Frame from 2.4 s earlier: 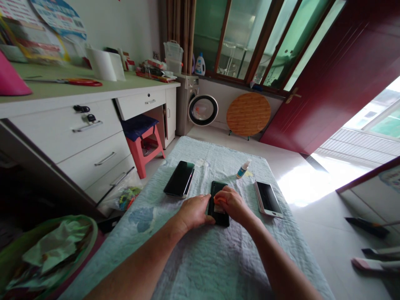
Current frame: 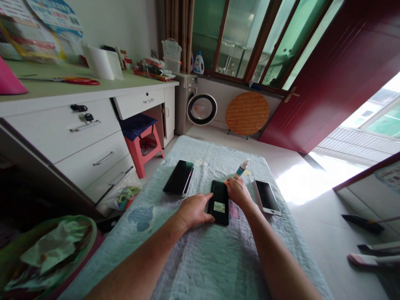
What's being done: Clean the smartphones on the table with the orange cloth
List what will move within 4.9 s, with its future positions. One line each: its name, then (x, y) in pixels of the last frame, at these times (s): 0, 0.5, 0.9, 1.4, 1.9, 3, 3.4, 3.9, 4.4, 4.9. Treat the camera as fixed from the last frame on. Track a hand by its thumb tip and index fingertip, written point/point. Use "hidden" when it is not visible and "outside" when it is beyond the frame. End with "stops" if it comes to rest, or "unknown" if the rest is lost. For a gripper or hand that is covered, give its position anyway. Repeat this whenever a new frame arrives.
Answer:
orange cloth: (227, 184) (230, 207) (230, 226) (224, 186) hidden (217, 223) (219, 225) (226, 203) (221, 184) (217, 215)
right hand: (228, 183)/(227, 186) (230, 202)/(230, 208) (227, 220)/(227, 227) (224, 185)/(222, 188) (213, 197)/(209, 201) (216, 218)/(217, 220) (218, 218)/(219, 222) (227, 202)/(224, 205) (220, 184)/(218, 187) (220, 216)/(214, 223)

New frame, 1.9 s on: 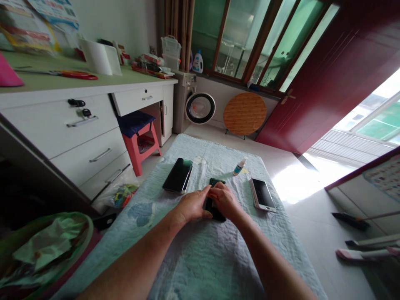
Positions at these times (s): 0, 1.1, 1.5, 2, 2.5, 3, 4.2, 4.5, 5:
orange cloth: hidden (215, 218) (218, 220) (225, 199) (220, 181) (216, 210) (238, 203) (245, 209) (245, 209)
left hand: (209, 219)/(211, 188) (208, 210)/(212, 192) (209, 212)/(212, 192) (208, 220)/(213, 192) (208, 221)/(211, 191) (208, 220)/(210, 192) (211, 198)/(210, 187) (209, 194)/(209, 188) (208, 192)/(209, 187)
right hand: (211, 194)/(208, 198) (214, 213)/(215, 216) (216, 214)/(217, 218) (225, 198)/(222, 202) (218, 182)/(217, 185) (218, 212)/(212, 218) (236, 202)/(237, 200) (225, 208)/(220, 200) (212, 213)/(216, 201)

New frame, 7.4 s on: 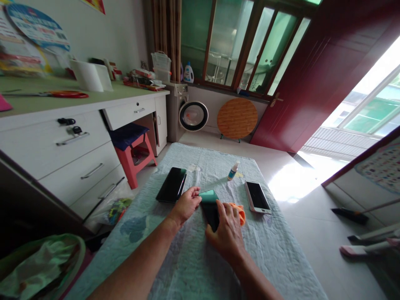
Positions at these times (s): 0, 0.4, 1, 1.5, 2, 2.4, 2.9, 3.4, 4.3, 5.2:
orange cloth: (239, 213) (239, 213) (239, 213) (239, 213) (239, 213) (233, 209) (231, 208) (233, 207) (230, 204) (218, 189)
black smartphone with white sticker: (211, 209) (217, 202) (260, 192) (257, 193) (256, 193) (259, 195) stops
plain black smartphone: (171, 184) (171, 184) (171, 184) (171, 184) (171, 184) (174, 181) (174, 182) (179, 176) (208, 205) (209, 207)
left hand: (204, 197)/(203, 189) (199, 183)/(197, 181) (204, 191)/(201, 185) (203, 192)/(202, 186) (202, 192)/(201, 186) (186, 185)/(185, 175) (179, 188)/(171, 177) (182, 185)/(177, 170) (210, 230)/(206, 196) (206, 229)/(206, 200)
right hand: (212, 225)/(215, 202) (224, 222)/(225, 196) (259, 201)/(268, 191) (255, 201)/(264, 191) (253, 199)/(263, 190) (233, 206)/(232, 195) (232, 212)/(228, 202) (235, 211)/(231, 201) (228, 203)/(228, 204) (219, 192)/(213, 192)

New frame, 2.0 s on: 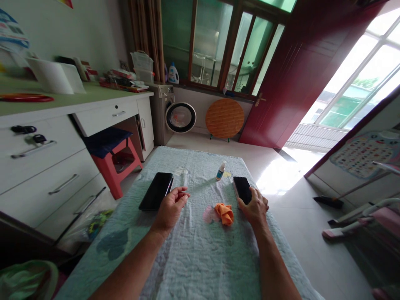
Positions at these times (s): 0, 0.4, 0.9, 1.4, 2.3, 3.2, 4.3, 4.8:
orange cloth: (224, 214) (220, 210) (219, 210) (221, 208) (217, 205) (205, 191) (193, 191) (205, 190)
plain black smartphone: (156, 191) (158, 187) (160, 188) (165, 181) (196, 209) stops
left hand: (188, 196)/(188, 189) (171, 190)/(170, 180) (165, 194)/(156, 183) (167, 191)/(161, 176) (199, 234)/(194, 200) (194, 234)/(194, 204) stops
right hand: (241, 197)/(250, 187) (221, 207)/(220, 196) (221, 213)/(217, 203) (223, 211)/(220, 202) (216, 205)/(216, 206) (207, 194)/(201, 195) (196, 191)/(191, 195) (207, 190)/(202, 193)

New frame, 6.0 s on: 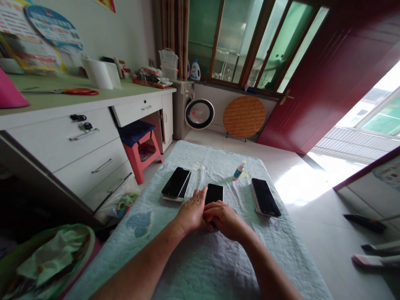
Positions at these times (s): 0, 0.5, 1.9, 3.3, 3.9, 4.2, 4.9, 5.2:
orange cloth: (215, 193) (217, 197) (215, 203) (222, 223) (220, 217) (220, 193) (215, 217) (221, 196)
left hand: (209, 230)/(206, 188) (212, 231)/(211, 197) stops
right hand: (214, 217)/(203, 223) (222, 200)/(212, 196) (219, 208)/(209, 205) (229, 225)/(219, 232) (227, 218)/(218, 224) (224, 199)/(215, 194) (221, 217)/(209, 222) (223, 200)/(216, 195)

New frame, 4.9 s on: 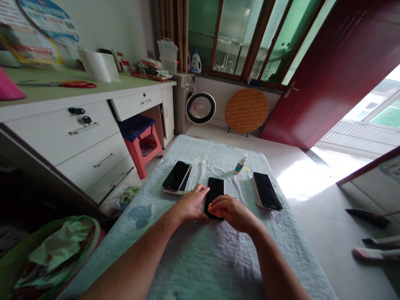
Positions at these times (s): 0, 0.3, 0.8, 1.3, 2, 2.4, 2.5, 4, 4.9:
orange cloth: (215, 210) (222, 190) (210, 191) (221, 192) (208, 213) (221, 209) (222, 207) (217, 208) (213, 215)
right hand: (222, 210)/(209, 214) (224, 193)/(217, 188) (216, 199)/(206, 192) (225, 194)/(217, 194) (216, 215)/(207, 223) (228, 208)/(223, 214) (227, 206)/(223, 212) (223, 209)/(216, 215) (220, 212)/(213, 220)

